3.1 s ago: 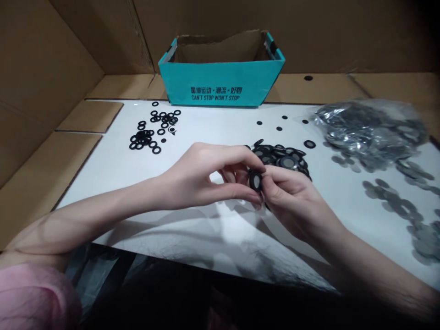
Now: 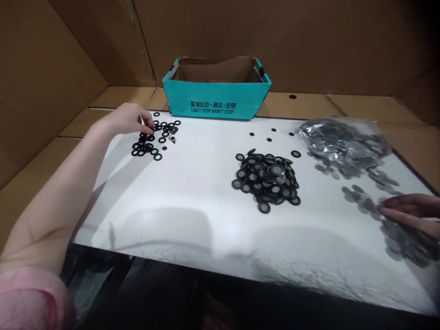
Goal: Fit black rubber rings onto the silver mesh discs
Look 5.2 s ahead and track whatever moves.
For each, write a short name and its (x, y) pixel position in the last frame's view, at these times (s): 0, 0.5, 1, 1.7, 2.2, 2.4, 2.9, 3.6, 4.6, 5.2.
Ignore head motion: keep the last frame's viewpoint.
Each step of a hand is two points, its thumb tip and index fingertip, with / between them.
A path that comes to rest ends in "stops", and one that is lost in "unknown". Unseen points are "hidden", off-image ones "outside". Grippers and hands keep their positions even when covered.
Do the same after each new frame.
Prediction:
black rubber ring: hidden (165, 126) (219, 158) (239, 186) (238, 191) (238, 193) (238, 187) (233, 187) stops
silver mesh disc: hidden hidden (302, 179) (240, 184) (238, 190) (238, 193) (238, 188) (233, 188) stops
left hand: (155, 132)/(151, 131) (165, 125)/(161, 123) (215, 162)/(212, 160) (241, 186)/(239, 189) (247, 189)/(232, 192) (243, 197)/(231, 196) (244, 197)/(235, 190) (235, 193)/(230, 193) (238, 202)/(229, 197) (236, 194)/(230, 194)

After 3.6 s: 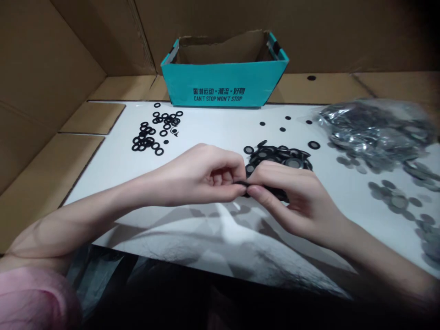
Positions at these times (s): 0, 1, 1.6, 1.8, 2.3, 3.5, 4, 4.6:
black rubber ring: (243, 187) (243, 188) (243, 185) (242, 183) (253, 182) (256, 180) (260, 180) (248, 183)
silver mesh disc: (243, 188) (244, 190) (243, 187) (243, 184) (254, 183) (256, 182) (261, 180) (248, 183)
left hand: (245, 193)/(238, 194) (248, 204)/(238, 198) (246, 194)/(239, 194) (244, 192)/(236, 188) (264, 201)/(253, 182) (260, 188)/(254, 186) (266, 200)/(266, 177) (251, 190)/(248, 187)
right hand: (250, 185)/(253, 202) (251, 187)/(252, 200) (251, 187)/(251, 197) (248, 186)/(249, 196) (259, 174)/(260, 196) (259, 180)/(255, 194) (265, 177)/(262, 197) (241, 188)/(242, 185)

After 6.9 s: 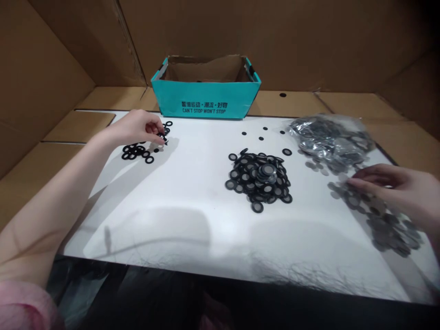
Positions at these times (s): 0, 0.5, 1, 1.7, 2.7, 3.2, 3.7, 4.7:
black rubber ring: (164, 138) (203, 156) (229, 187) (232, 190) (231, 195) (229, 192) (230, 188) (230, 185)
silver mesh disc: (344, 180) (305, 182) (232, 187) (233, 188) (231, 196) (230, 193) (230, 190) (231, 187)
left hand: (167, 143)/(161, 136) (202, 162)/(201, 163) (229, 197)/(226, 196) (236, 191)/(229, 193) (232, 199)/(223, 203) (231, 196)/(226, 197) (234, 196)/(228, 196) (232, 189)/(227, 190)

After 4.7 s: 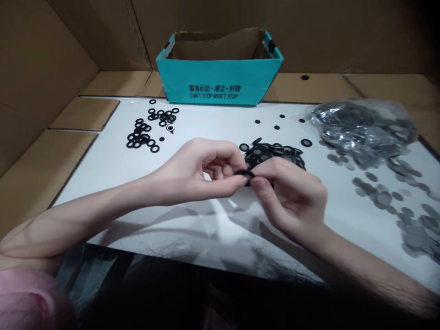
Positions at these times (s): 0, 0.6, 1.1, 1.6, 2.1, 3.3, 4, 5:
black rubber ring: (244, 176) (241, 178) (248, 175) (252, 175) (253, 177) (247, 180) (238, 182) (250, 188)
silver mesh disc: (245, 178) (242, 180) (248, 177) (252, 176) (253, 179) (247, 181) (238, 184) (250, 188)
left hand: (246, 180)/(240, 181) (242, 184)/(236, 185) (249, 179)/(245, 182) (255, 183)/(252, 179) (257, 190)/(259, 182) (240, 179)/(251, 191) (241, 188)/(238, 193) (248, 194)/(259, 193)
right hand: (250, 178)/(249, 191) (246, 185)/(250, 193) (253, 179)/(250, 188) (256, 178)/(253, 191) (255, 177)/(249, 191) (257, 178)/(249, 192) (246, 184)/(249, 196) (243, 197)/(244, 188)

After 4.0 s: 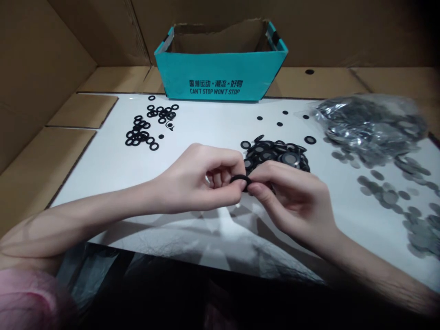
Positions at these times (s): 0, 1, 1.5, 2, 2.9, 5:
black rubber ring: (240, 182) (252, 188) (252, 187) (248, 180) (258, 191) hidden
silver mesh disc: (240, 183) (252, 188) (252, 187) (248, 180) (258, 191) hidden
left hand: (242, 187)/(239, 193) (250, 194)/(261, 194) (247, 190)/(263, 186) (249, 181)/(237, 187) (264, 201)/(259, 195) (165, 125)/(161, 118)
right hand: (248, 183)/(250, 196) (245, 198)/(246, 188) (240, 198)/(244, 181) (245, 187)/(239, 169) (256, 194)/(241, 180) (364, 181)/(385, 177)

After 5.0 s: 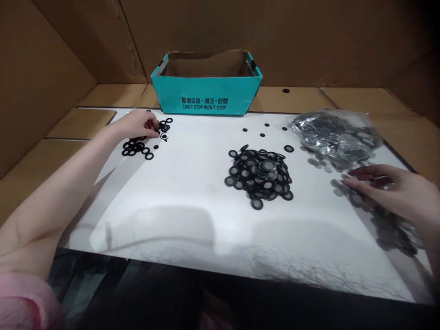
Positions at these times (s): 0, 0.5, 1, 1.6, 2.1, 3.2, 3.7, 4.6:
black rubber ring: hidden (160, 128) (214, 156) (235, 180) (239, 185) (238, 191) (239, 185) (233, 195)
silver mesh disc: (346, 178) (349, 175) (313, 177) (238, 180) (240, 183) (238, 191) (239, 187) (233, 196)
left hand: (160, 137)/(157, 130) (162, 131)/(156, 126) (213, 165)/(207, 160) (240, 192)/(232, 184) (241, 188)/(231, 189) (242, 200)/(232, 197) (245, 193)/(235, 190) (231, 204)/(226, 200)
right hand: (337, 185)/(353, 180) (345, 178)/(357, 173) unknown

